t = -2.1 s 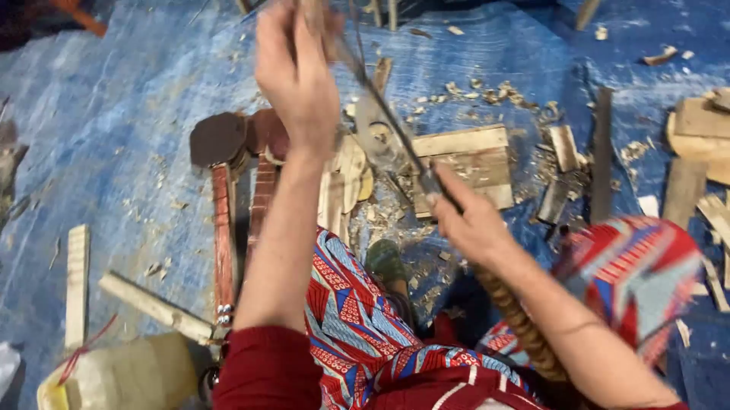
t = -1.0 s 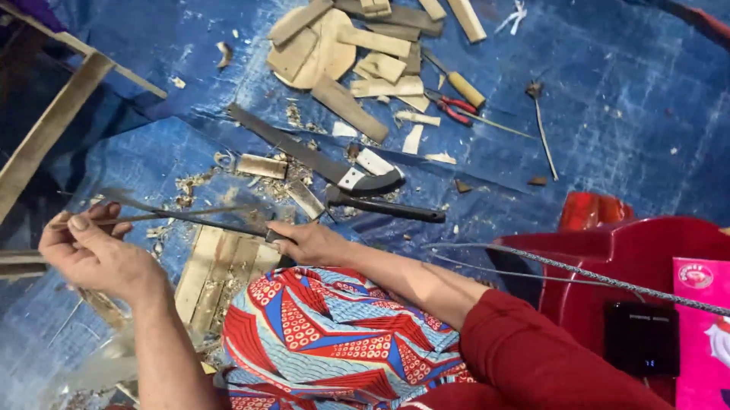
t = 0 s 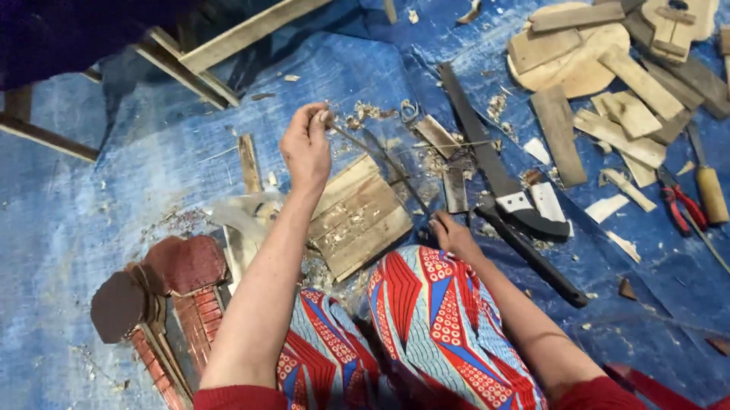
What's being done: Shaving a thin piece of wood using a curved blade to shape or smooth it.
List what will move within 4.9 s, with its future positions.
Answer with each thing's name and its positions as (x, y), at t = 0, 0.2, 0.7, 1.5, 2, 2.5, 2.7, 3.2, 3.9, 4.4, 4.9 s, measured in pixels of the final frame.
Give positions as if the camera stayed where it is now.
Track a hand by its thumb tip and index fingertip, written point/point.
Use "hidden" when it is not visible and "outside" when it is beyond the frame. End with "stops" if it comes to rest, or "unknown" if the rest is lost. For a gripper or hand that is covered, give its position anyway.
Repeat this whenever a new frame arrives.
curved billhook knife: (417, 199) (416, 196) (423, 199) (414, 201) (410, 201) (452, 179) (480, 158) (442, 169) (424, 163) stops
thin wooden strip: (356, 142) (355, 141) (353, 139) (339, 131) (288, 126) (338, 172) (375, 136) (397, 149) (410, 157) (416, 159) (416, 161)
left hand: (318, 114)/(326, 107) (317, 111)/(324, 108) (319, 107)/(326, 102) (299, 93)/(312, 92) (235, 88)/(230, 72) (303, 112)/(300, 98) (368, 124)/(374, 108) (393, 150)/(400, 132) (403, 155)/(412, 150) (408, 160)/(415, 152) (404, 162)/(414, 152)
right hand: (431, 225)/(432, 212) (430, 225)/(432, 212) (436, 226)/(438, 218) (436, 226)/(437, 217) (433, 239)/(434, 218) (457, 221)/(462, 208) (474, 207)/(493, 179) (462, 183)/(446, 180) (436, 174)/(418, 141) (435, 179)/(419, 143) (438, 182)/(422, 148)

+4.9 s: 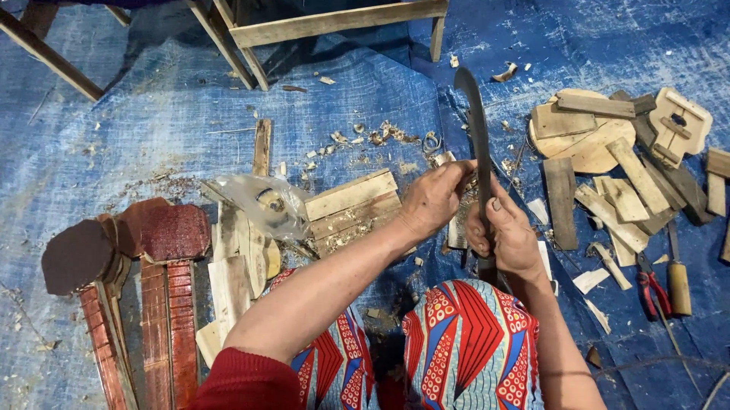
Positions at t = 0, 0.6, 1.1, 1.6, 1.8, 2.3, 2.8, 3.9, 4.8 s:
curved billhook knife: (484, 180) (474, 179) (474, 182) (465, 176) (462, 177) (456, 173) (428, 178) (436, 207) (437, 211)
thin wooden strip: (471, 178) (461, 176) (460, 178) (450, 171) (445, 169) (453, 155) (425, 133) (422, 139) (412, 130)
left hand: (459, 176)/(472, 169) (455, 176)/(469, 164) (452, 181)/(461, 171) (445, 174)/(452, 171) (430, 159)/(439, 162) (451, 150)/(456, 141) (421, 126)/(422, 113) (424, 123)/(429, 115) (410, 113)/(411, 103)
right hand: (494, 200)/(484, 167) (481, 199)/(471, 165) (483, 200)/(471, 169) (475, 191)/(460, 163) (474, 189)/(460, 164) (466, 181)/(462, 157) (433, 183)/(433, 173) (437, 227)/(444, 235) (439, 229)/(437, 245)

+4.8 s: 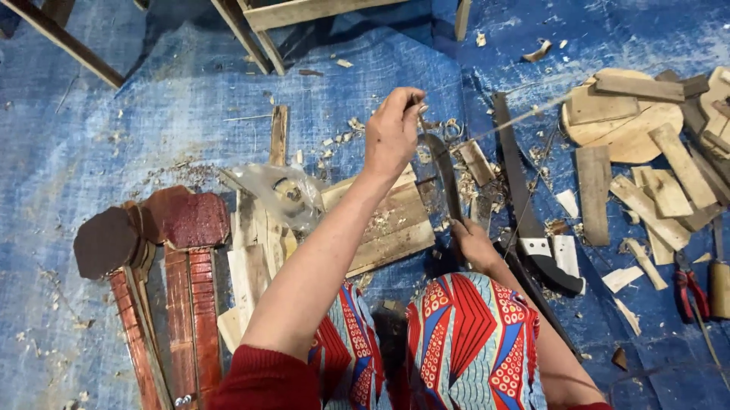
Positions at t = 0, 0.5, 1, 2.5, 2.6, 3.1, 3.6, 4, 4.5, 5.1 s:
curved billhook knife: (453, 200) (449, 196) (448, 201) (456, 200) (451, 196) (456, 192) (455, 196) (453, 188) (452, 187) (450, 179)
thin wooden strip: (424, 121) (415, 117) (410, 118) (391, 94) (388, 99) (366, 91) (337, 86) (344, 92) (344, 91) (354, 92)
left hand: (422, 103)/(423, 92) (409, 100)/(412, 90) (408, 97)/(411, 88) (381, 72)/(388, 60) (380, 75)/(385, 63) (343, 61)/(347, 45) (300, 49)/(308, 38) (305, 53)/(309, 36) (295, 50)/(299, 31) (306, 56)/(323, 45)
right hand: (454, 220)/(453, 236) (455, 216)/(453, 225) (453, 221)/(456, 230) (465, 225)/(463, 236) (457, 222)/(459, 239) (469, 224)/(470, 229) (466, 227)/(466, 229) (461, 218)/(462, 229) (459, 213)/(455, 223) (457, 214)/(461, 224)

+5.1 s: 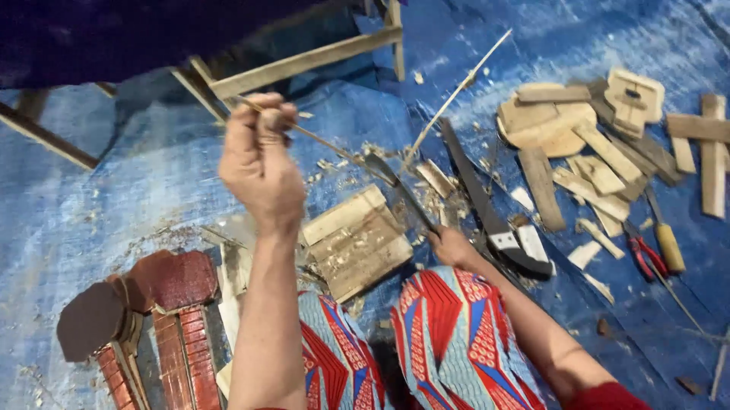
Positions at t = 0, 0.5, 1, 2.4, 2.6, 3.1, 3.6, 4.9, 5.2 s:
curved billhook knife: (416, 208) (417, 216) (445, 217) (511, 165) (523, 201) (529, 210) (526, 211) (512, 210) (515, 211)
thin wooden strip: (310, 136) (320, 148) hidden (418, 126) (462, 149) (487, 178) (486, 183) (476, 189) (479, 195)
left hand: (270, 114)/(282, 105) (221, 123)/(240, 102) unknown
right hand: (429, 238)/(435, 247) (423, 236)/(424, 238) (455, 249)/(457, 252) (526, 169)/(490, 117) (555, 206)/(497, 150) (569, 236)/(501, 172) (564, 230)/(503, 186) (553, 222)/(503, 193) (556, 229)/(509, 194)

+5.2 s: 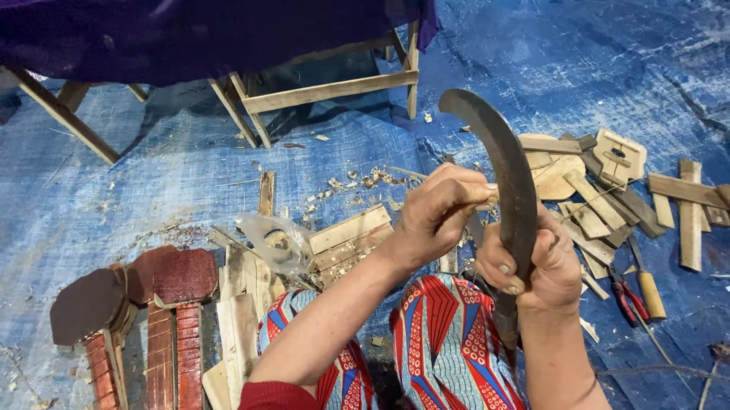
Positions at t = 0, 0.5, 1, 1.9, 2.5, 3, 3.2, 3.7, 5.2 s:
curved billhook knife: (518, 216) (518, 216) (519, 215) (496, 205) (343, 286) (348, 285) (346, 291) (357, 275) (421, 187)
thin wooden strip: (488, 200) (491, 215) (484, 209) (479, 191) (439, 246) (430, 220) (408, 166) (408, 159) (383, 221)
left hand: (489, 200)/(490, 198) (493, 216)/(492, 215) (472, 213)/(475, 205) (456, 184)/(460, 162) (433, 157)/(440, 172) (434, 200)/(445, 203) (399, 165)/(412, 160) (396, 169)/(407, 157) (283, 323)/(291, 345)
right hand: (552, 233)/(514, 202) (535, 219)/(516, 214) (554, 263)/(502, 190) (492, 248)/(494, 191) (350, 309)/(353, 256) (347, 310)/(354, 257) (344, 313)/(363, 238) (351, 298)/(367, 231) (412, 208)/(445, 152)

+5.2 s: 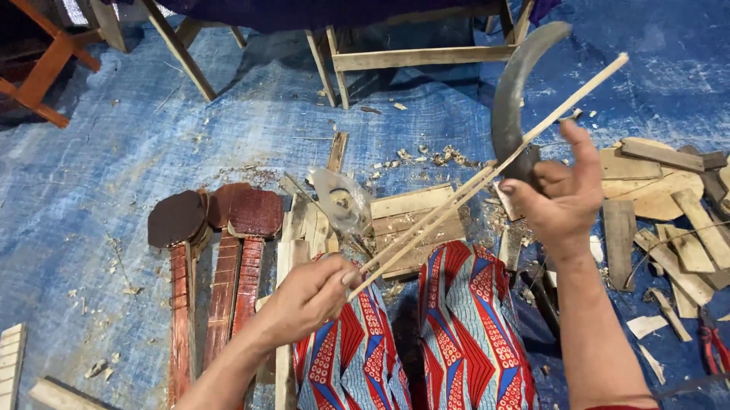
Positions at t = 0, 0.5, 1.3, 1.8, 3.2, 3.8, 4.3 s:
curved billhook knife: (519, 165) (479, 175) (535, 111) (478, 203) (489, 179) (529, 126) (450, 186)
thin wooden strip: (468, 194) (454, 191) (402, 199) (426, 182) (471, 176) (419, 189) (490, 103)
thin wooden sliver: hidden hidden (362, 262) (557, 310) stops
left hand: (350, 270)/(353, 292) (385, 249)/(386, 260) (322, 281)/(327, 282) (376, 244)/(386, 243) (365, 252)/(386, 233) (326, 262)/(339, 247) (407, 186)/(425, 170)
right hand: (501, 186)/(559, 130) (470, 195)/(513, 149) (521, 137)/(572, 107) (479, 232)/(483, 205) (482, 198)/(490, 138) (530, 131)/(537, 90) (450, 212)/(457, 158)

